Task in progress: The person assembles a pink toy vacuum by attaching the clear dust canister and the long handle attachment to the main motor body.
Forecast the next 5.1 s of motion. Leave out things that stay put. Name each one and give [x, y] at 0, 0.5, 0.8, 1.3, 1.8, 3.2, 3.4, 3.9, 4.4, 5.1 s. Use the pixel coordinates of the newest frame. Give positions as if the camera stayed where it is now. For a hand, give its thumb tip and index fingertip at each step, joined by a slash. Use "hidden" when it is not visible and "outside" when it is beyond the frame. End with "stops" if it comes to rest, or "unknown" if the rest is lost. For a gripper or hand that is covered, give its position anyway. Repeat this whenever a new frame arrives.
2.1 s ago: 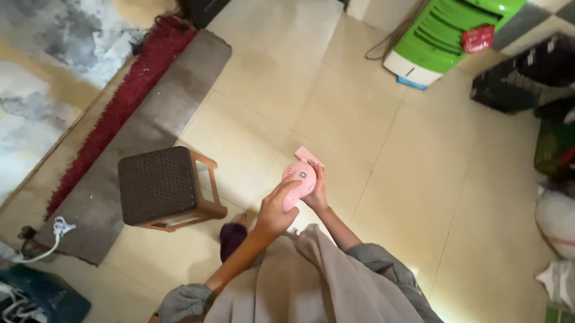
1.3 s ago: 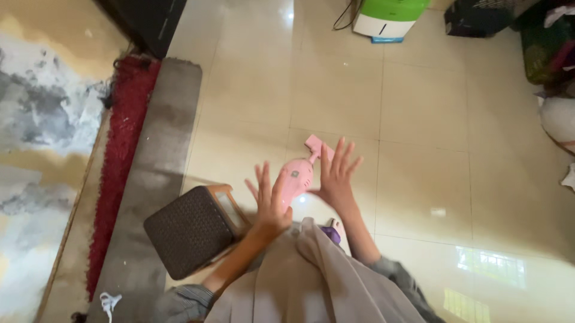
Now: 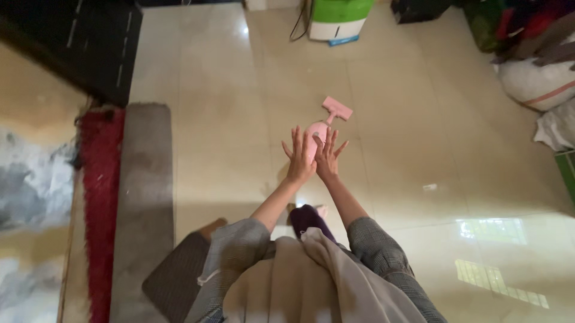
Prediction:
pink toy stick vacuum: [317, 135] [338, 107] [355, 64] [393, 7] outside outside outside outside [518, 11] [425, 44]
left hand: [313, 158]/[306, 132] [329, 134]/[327, 103] [340, 86]/[348, 61] [371, 18]/outside outside outside outside outside outside [441, 36]/[432, 32]
right hand: [317, 150]/[315, 131] [331, 130]/[334, 113] [340, 87]/[347, 71] [371, 30]/[382, 16] outside outside outside outside [493, 23]/[500, 35] [394, 61]/[383, 66]

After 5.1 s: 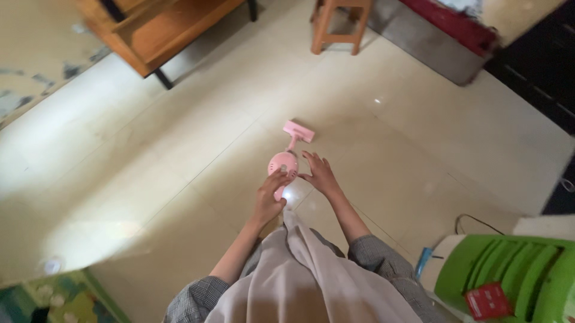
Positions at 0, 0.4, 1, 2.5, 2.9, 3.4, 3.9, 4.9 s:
pink toy stick vacuum: [284, 164] [320, 94] [355, 41] outside outside outside [516, 42] outside
left hand: [280, 199]/[290, 180] [313, 112]/[327, 101] [338, 56]/[350, 50] outside outside outside [521, 5]/[534, 8] outside
right hand: [299, 178]/[303, 154] [315, 118]/[332, 97] [337, 69]/[356, 46] outside outside [454, 10]/[481, 19] [481, 57]/[503, 72] [567, 109]/outside

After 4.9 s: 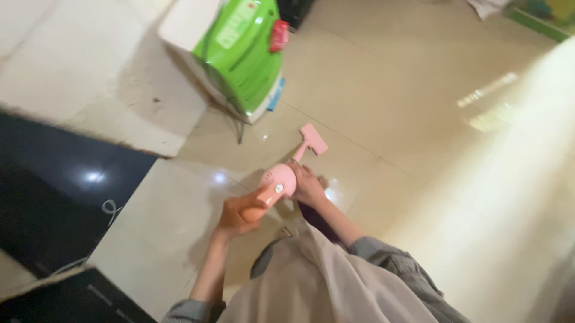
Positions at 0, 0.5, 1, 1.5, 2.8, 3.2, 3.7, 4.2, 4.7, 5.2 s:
pink toy stick vacuum: [280, 179] [380, 116] [482, 82] [553, 50] outside outside outside outside outside outside
left hand: [257, 222]/[262, 208] [370, 129]/[372, 117] [472, 95]/[486, 84] [539, 54]/[550, 51] outside outside outside outside outside outside
right hand: [284, 198]/[289, 165] [373, 138]/[396, 111] [445, 111]/[489, 88] [507, 67]/[552, 53] outside outside outside outside outside outside

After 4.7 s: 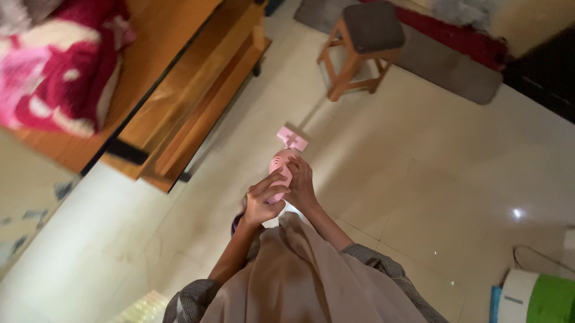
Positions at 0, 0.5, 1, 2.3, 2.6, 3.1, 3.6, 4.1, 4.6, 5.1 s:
pink toy stick vacuum: [283, 164] [322, 120] [331, 58] [319, 58] [322, 62] [336, 85] [374, 80] [440, 65] [455, 38] outside
left hand: [279, 197]/[285, 191] [309, 137]/[314, 132] [314, 72]/[324, 66] [299, 75]/[305, 72] [301, 79]/[307, 75] [314, 97]/[320, 91] [355, 89]/[363, 87] [447, 57]/[459, 52] [469, 26]/[481, 15] outside
right hand: [272, 185]/[288, 163] [309, 141]/[327, 122] [315, 96]/[307, 75] [376, 29]/[349, 4] [371, 34]/[357, 16] [401, 15]/outside [386, 60]/[383, 37] [434, 68]/[444, 61] [450, 51]/[458, 40] outside

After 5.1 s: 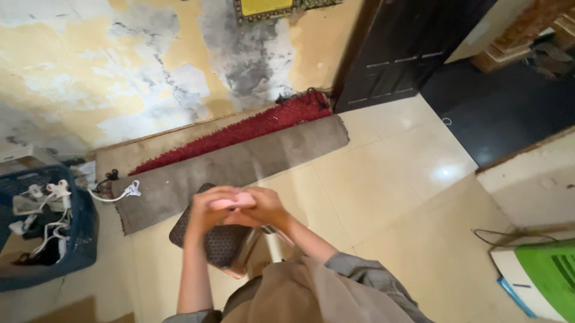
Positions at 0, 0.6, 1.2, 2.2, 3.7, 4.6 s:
pink toy stick vacuum: [240, 202] [265, 200] [343, 262] outside outside outside
left hand: [228, 212]/[234, 197] [238, 197]/[242, 187] [314, 234]/[330, 235] outside outside unknown
right hand: [239, 207]/[239, 193] [248, 199]/[253, 193] [326, 248]/[335, 243] outside outside outside

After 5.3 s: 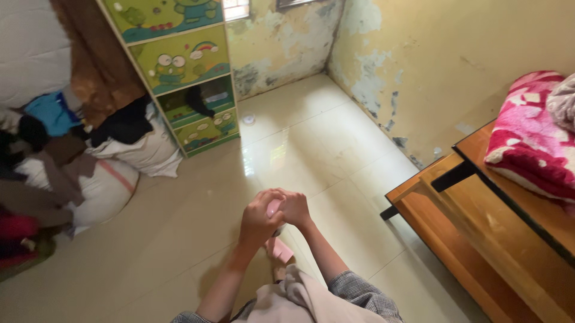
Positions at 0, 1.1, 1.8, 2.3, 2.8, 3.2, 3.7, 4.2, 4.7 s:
pink toy stick vacuum: [274, 214] [188, 275] [202, 273] [274, 253] [281, 223] [284, 217] [286, 211] [234, 257] [199, 300]
left hand: [278, 211]/[279, 197] [173, 313]/[174, 295] [191, 293]/[197, 280] [271, 256]/[274, 244] [304, 231]/[302, 220] [308, 217]/[308, 207] [312, 217]/[312, 207] [263, 265]/[261, 252] [229, 313]/[224, 299]
right hand: [273, 205]/[271, 192] [184, 286]/[183, 264] [195, 281]/[199, 259] [264, 244]/[263, 236] [287, 222]/[287, 216] [290, 219]/[292, 212] [291, 220]/[290, 210] [241, 256]/[236, 243] [209, 288]/[202, 278]

